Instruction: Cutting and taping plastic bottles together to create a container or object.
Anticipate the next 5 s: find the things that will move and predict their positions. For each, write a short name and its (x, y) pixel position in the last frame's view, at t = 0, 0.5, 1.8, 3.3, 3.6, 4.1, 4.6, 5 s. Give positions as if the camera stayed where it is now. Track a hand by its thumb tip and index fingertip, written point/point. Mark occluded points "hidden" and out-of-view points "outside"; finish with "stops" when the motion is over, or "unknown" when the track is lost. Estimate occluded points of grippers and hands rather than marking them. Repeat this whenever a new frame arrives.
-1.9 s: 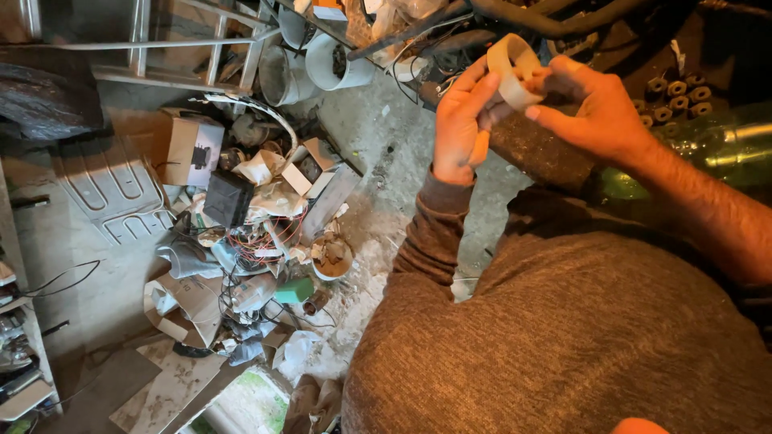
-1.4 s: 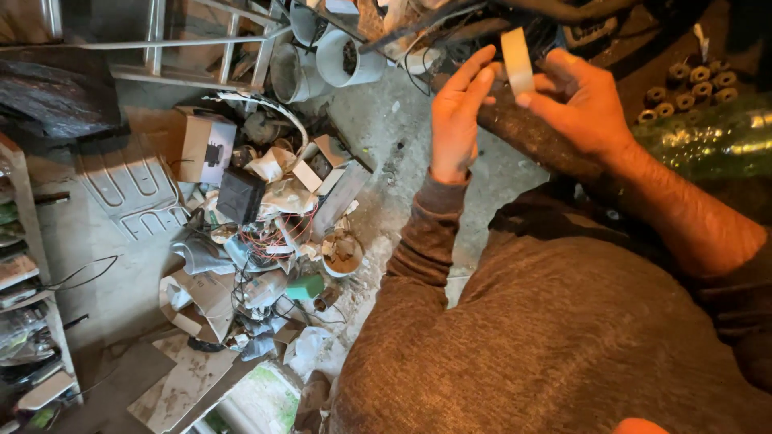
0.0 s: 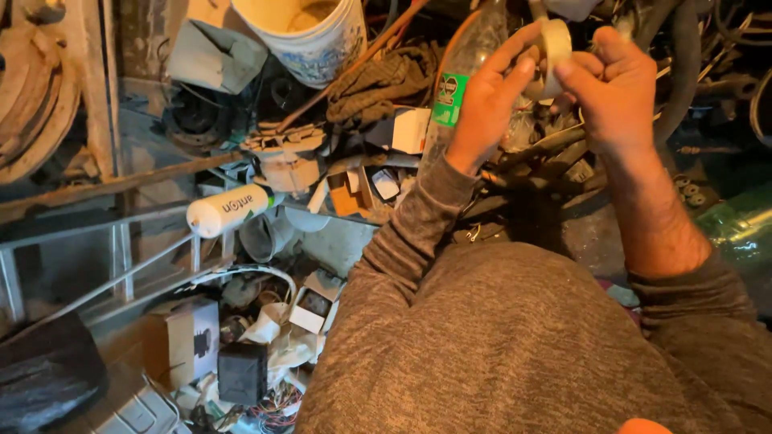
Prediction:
roll of clear tape: (550, 58) (542, 33) (540, 51) (547, 56) (538, 67) (541, 67) (546, 61) (542, 66)
left hand: (527, 63)/(536, 33) (536, 76)/(535, 58) (524, 46)/(533, 35) (542, 104)/(540, 80) (541, 103)/(537, 87) (541, 98)/(539, 83) (547, 100)/(545, 83) (544, 102)/(545, 85)
right hand: (562, 67)/(586, 72) (570, 34)/(571, 26) (557, 85)/(578, 93) (583, 59)/(593, 56) (576, 66)/(571, 52) (574, 79)/(594, 84) (568, 76)/(586, 28) (562, 85)/(579, 26)

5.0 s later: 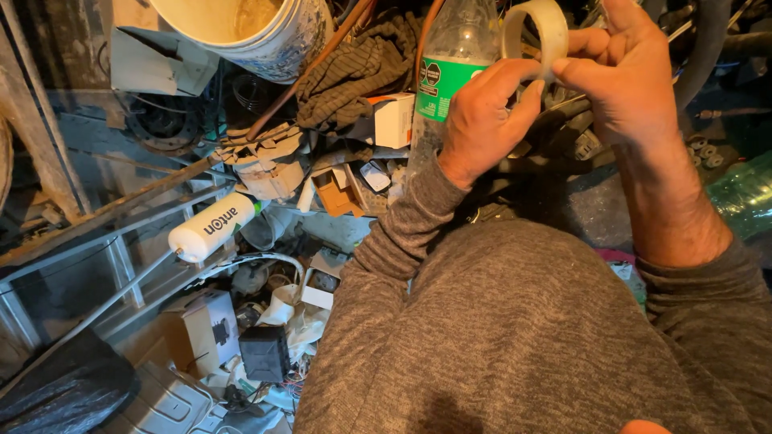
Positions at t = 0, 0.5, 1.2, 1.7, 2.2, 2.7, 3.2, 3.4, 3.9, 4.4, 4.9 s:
roll of clear tape: (534, 41) (540, 59) (544, 57) (542, 59) (554, 66) (546, 95) (541, 93) (542, 97) (545, 101) (545, 98) (549, 93)
left hand: (540, 86)/(539, 67) (540, 92)/(541, 70) (523, 43)/(538, 39) (524, 49)/(539, 37) (548, 90)/(557, 65) (542, 108)/(554, 91) (535, 109)/(546, 96) (536, 110)/(547, 99) (541, 113)/(544, 105) (543, 111)/(549, 101) (539, 118)/(553, 99)
right hand: (560, 62)/outside (569, 60)/outside (557, 101)/(571, 63) (552, 100)/(572, 65) (626, 64)/(609, 15) (583, 97)/(567, 72) (571, 103)/(567, 57) (572, 110)/(572, 55) (582, 103)/(564, 61) (572, 110)/(567, 62) (577, 112)/(563, 62)

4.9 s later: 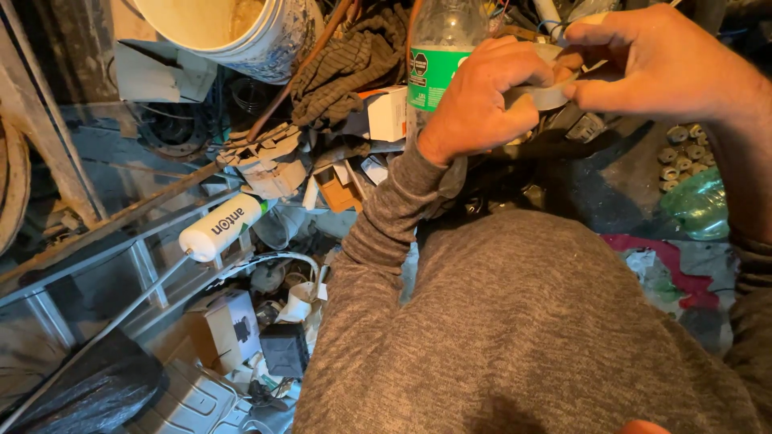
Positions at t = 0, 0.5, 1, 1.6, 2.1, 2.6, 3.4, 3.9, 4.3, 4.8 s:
roll of clear tape: (540, 80) (537, 60) (547, 65) (566, 94) (596, 133) (586, 216) (673, 263) (654, 242) (677, 194) (739, 174)
cut green plastic bottle: (698, 204) (698, 204) (698, 204) (698, 204) (698, 204) (698, 204) (698, 204) outside outside outside
left hand: (531, 106)/(544, 86) (542, 109)/(553, 81) (566, 126)/(574, 99) (530, 127)/(545, 109) (580, 184)/(595, 161) (605, 237)/(631, 196) (713, 252)/(712, 261) (683, 210)/(691, 226) (709, 178)/(708, 184) (760, 170)/(763, 157)
right hand: (571, 97)/(555, 46) (594, 91)/(615, 74) (599, 91)/(614, 92) (646, 117)/(659, 92) (626, 164)/(671, 153) (652, 228)/(660, 183) (743, 218)/(718, 164) outside outside (731, 252)/(758, 237)

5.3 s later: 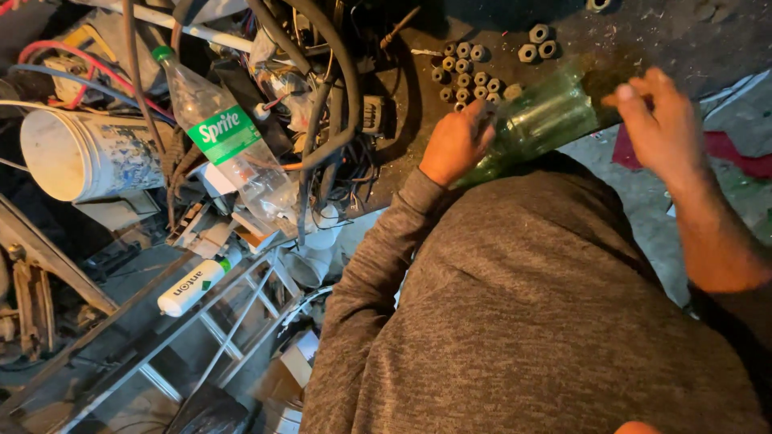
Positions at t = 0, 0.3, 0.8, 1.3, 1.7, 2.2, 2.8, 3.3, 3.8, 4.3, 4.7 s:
roll of clear tape: (482, 124) (479, 128) (462, 72) (472, 99) (471, 97) (478, 103) (484, 115) (497, 116) (477, 137) (453, 164) (460, 160)
cut green plastic bottle: (533, 125) (535, 128) (504, 137) (518, 131) (514, 141) (518, 140) (517, 137) (522, 135) (522, 129) (506, 132) (508, 130)
left hand: (495, 126)/(490, 111) (490, 124)/(487, 110) (480, 112)/(492, 75) (484, 138)/(504, 102) (487, 132)/(503, 98) (481, 138)/(492, 115) (477, 151)/(472, 147) (484, 159)/(491, 142) (465, 174)/(467, 157) (457, 210)/(459, 185) (481, 178)/(487, 148)
right hand: (625, 90)/(640, 74) (551, 73)/(583, 37) (559, 143)/(559, 119) (563, 142)/(577, 102) (523, 126)/(517, 79) (564, 138)/(542, 127) (557, 138)/(539, 134) (544, 118)/(553, 102) (543, 117)/(574, 77) (540, 116)/(568, 78) (538, 118)/(569, 82)

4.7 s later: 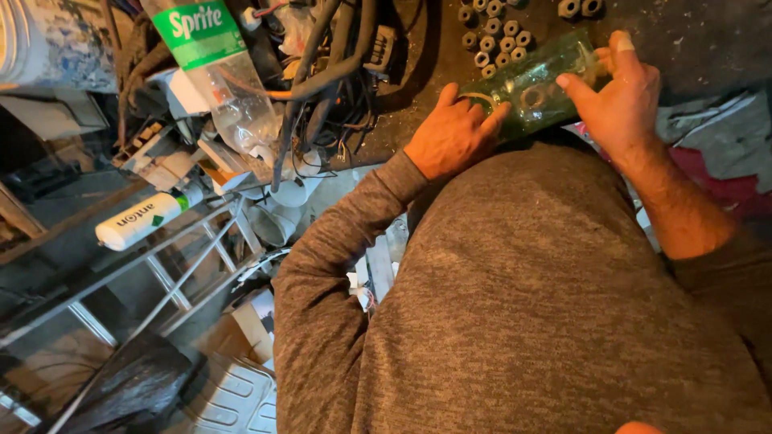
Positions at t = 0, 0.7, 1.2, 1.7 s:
left hand: (494, 139)/(508, 105) (481, 134)/(503, 109) (477, 126)/(506, 103) (474, 121)/(495, 96)
right hand: (565, 83)/(608, 46) (563, 81)/(602, 60) (566, 81)/(603, 62) (512, 104)/(569, 40)

